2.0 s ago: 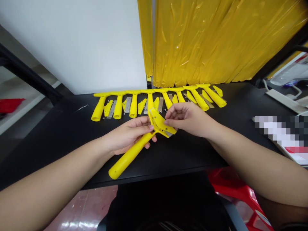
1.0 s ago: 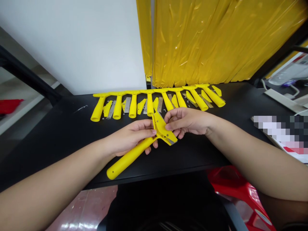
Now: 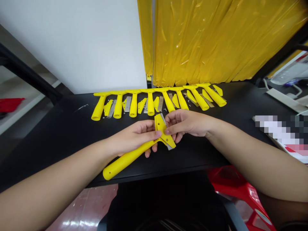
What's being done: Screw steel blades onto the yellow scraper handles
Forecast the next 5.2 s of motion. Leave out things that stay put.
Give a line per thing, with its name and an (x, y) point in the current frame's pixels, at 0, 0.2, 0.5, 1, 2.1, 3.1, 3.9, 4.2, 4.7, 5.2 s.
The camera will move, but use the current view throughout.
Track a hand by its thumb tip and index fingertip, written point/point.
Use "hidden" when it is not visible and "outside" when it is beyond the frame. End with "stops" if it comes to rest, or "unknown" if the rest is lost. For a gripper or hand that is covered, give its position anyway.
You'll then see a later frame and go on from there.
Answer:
yellow scraper with steel blade: (143, 148) (143, 148) (143, 148) (142, 148) (144, 146) (149, 137) (169, 125) (168, 127) (167, 127) (161, 127)
small metal screw fastener: hidden hidden hidden hidden hidden hidden (139, 135) (144, 130) (155, 121) (167, 109)
left hand: (166, 133)/(165, 134) (168, 135)/(165, 136) (165, 134)/(164, 135) (164, 135)/(162, 135) (165, 133)/(163, 135) (145, 115)/(147, 121) (136, 138)/(142, 136) (140, 137)/(143, 140) (141, 134)/(143, 138) (172, 111)/(164, 107)
right hand: (162, 138)/(165, 129) (161, 138)/(164, 130) (161, 131)/(164, 128) (159, 134)/(163, 127) (158, 138)/(160, 129) (166, 129)/(170, 124) (179, 114)/(184, 109) (179, 117)/(182, 111) (176, 117)/(181, 112) (170, 118)/(177, 112)

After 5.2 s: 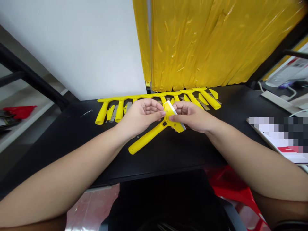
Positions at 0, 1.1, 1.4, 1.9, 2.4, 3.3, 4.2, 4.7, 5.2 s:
yellow scraper with steel blade: (158, 130) (154, 131) (153, 132) (154, 133) (154, 129) (154, 128) (161, 118) (147, 113) (158, 121)
left hand: (167, 115)/(160, 111) (165, 115)/(170, 111) (167, 116)/(169, 109) (166, 114)/(163, 102) (166, 112)/(166, 106) (166, 109)/(167, 107) (165, 121)/(169, 106) (151, 119)/(155, 105) (155, 126)/(161, 114)
right hand: (165, 122)/(172, 116) (164, 125)/(170, 119) (164, 126)/(168, 119) (164, 126)/(171, 119) (163, 123)/(169, 116) (162, 119)/(169, 116) (165, 114)/(173, 110) (167, 106)/(166, 110) (158, 123)/(160, 117)

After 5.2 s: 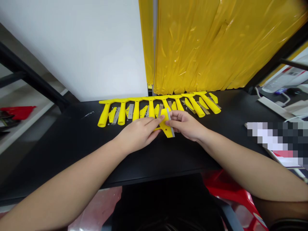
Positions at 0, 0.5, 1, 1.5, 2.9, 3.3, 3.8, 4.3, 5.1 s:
yellow scraper with steel blade: (161, 125) (162, 127) (161, 124) (152, 118) (140, 124) (141, 130) stops
left hand: (159, 130)/(164, 118) (157, 131)/(168, 120) (157, 131)/(167, 128) (153, 125)/(157, 120) (149, 113)/(142, 109) (153, 116)/(146, 112) (154, 117)/(148, 113) stops
right hand: (162, 127)/(164, 121) (162, 127)/(166, 122) (163, 126)/(167, 121) (167, 115)/(168, 118) (166, 112)/(166, 110) (162, 116)/(161, 116) stops

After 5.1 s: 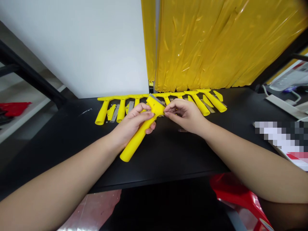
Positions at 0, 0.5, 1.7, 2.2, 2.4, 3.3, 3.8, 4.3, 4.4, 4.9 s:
yellow scraper with steel blade: (142, 129) (142, 130) (149, 135) (157, 122) (146, 131) (141, 132) (141, 133) (141, 133) (142, 132) (142, 126)
small screwdriver with clear red handle: (183, 131) (183, 131) (183, 131) (183, 131) (183, 131) (190, 96) (187, 99) (185, 104) (183, 105) (177, 103)
left hand: (156, 115)/(148, 111) (157, 114)/(148, 111) (166, 120)/(153, 115) (164, 130)/(165, 122) (161, 122)/(154, 116) (154, 114)/(148, 111) (154, 115)/(149, 111) (155, 115)/(147, 111) (155, 115)/(147, 111) (151, 112)/(141, 108)
right hand: (165, 115)/(165, 114) (165, 115)/(165, 114) (162, 109)/(166, 110) (164, 108)/(167, 115) (173, 114)/(177, 117) (197, 99)/(206, 83) (191, 103)/(201, 89) (189, 109)/(197, 100) (187, 110)/(195, 100) (181, 98)/(187, 107)

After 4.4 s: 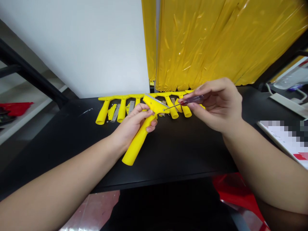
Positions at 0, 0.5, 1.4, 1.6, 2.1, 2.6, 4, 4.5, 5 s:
yellow scraper with steel blade: (142, 131) (143, 125) (140, 124) (140, 125) (140, 125) (141, 125) (124, 108) (125, 110) (134, 122)
small screwdriver with clear red handle: (185, 102) (178, 101) (174, 102) (175, 103) (175, 103) (175, 102) (140, 150) (133, 153) (174, 128)
left hand: (156, 113)/(148, 109) (151, 110)/(141, 107) (151, 113)/(138, 106) (154, 115)/(140, 108) (155, 115)/(141, 109) (153, 114)/(144, 108) (127, 94)/(118, 90) (130, 96)/(123, 91) (147, 109)/(139, 104)
right hand: (189, 108)/(198, 98) (183, 97)/(188, 106) (177, 103)/(178, 106) (176, 104)/(177, 107) (175, 108)/(176, 105) (175, 108)/(177, 105) (141, 141)/(134, 137) (137, 142)/(136, 144) (180, 131)/(178, 134)

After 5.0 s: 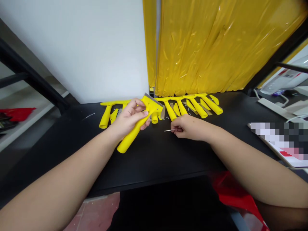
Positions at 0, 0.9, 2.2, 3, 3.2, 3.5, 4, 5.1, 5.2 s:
yellow scraper with steel blade: (138, 125) (162, 121) (160, 121) (151, 140) (152, 142) (152, 142) (155, 146) stops
small screwdriver with clear red handle: (174, 130) (175, 125) (179, 120) (179, 112) (178, 114) (175, 116) (173, 118) (178, 115) (178, 115)
small metal screw fastener: hidden hidden hidden (174, 119) (169, 124) (168, 125) (169, 129) (170, 134) (170, 134)
left hand: (150, 113)/(142, 109) (159, 131)/(163, 129) (159, 128)/(165, 124) (166, 128)/(163, 125) (168, 131)/(167, 129) (168, 131)/(167, 130) (172, 136)/(168, 134) (171, 140)/(172, 141) (172, 140)/(171, 141)
right hand: (179, 133)/(177, 136) (167, 129)/(170, 130) (177, 131)/(177, 129) (173, 119)/(174, 119) (167, 125)/(168, 126) (165, 127)/(168, 124) (167, 132)/(174, 124) (175, 117)/(180, 100) (175, 118)/(179, 101)

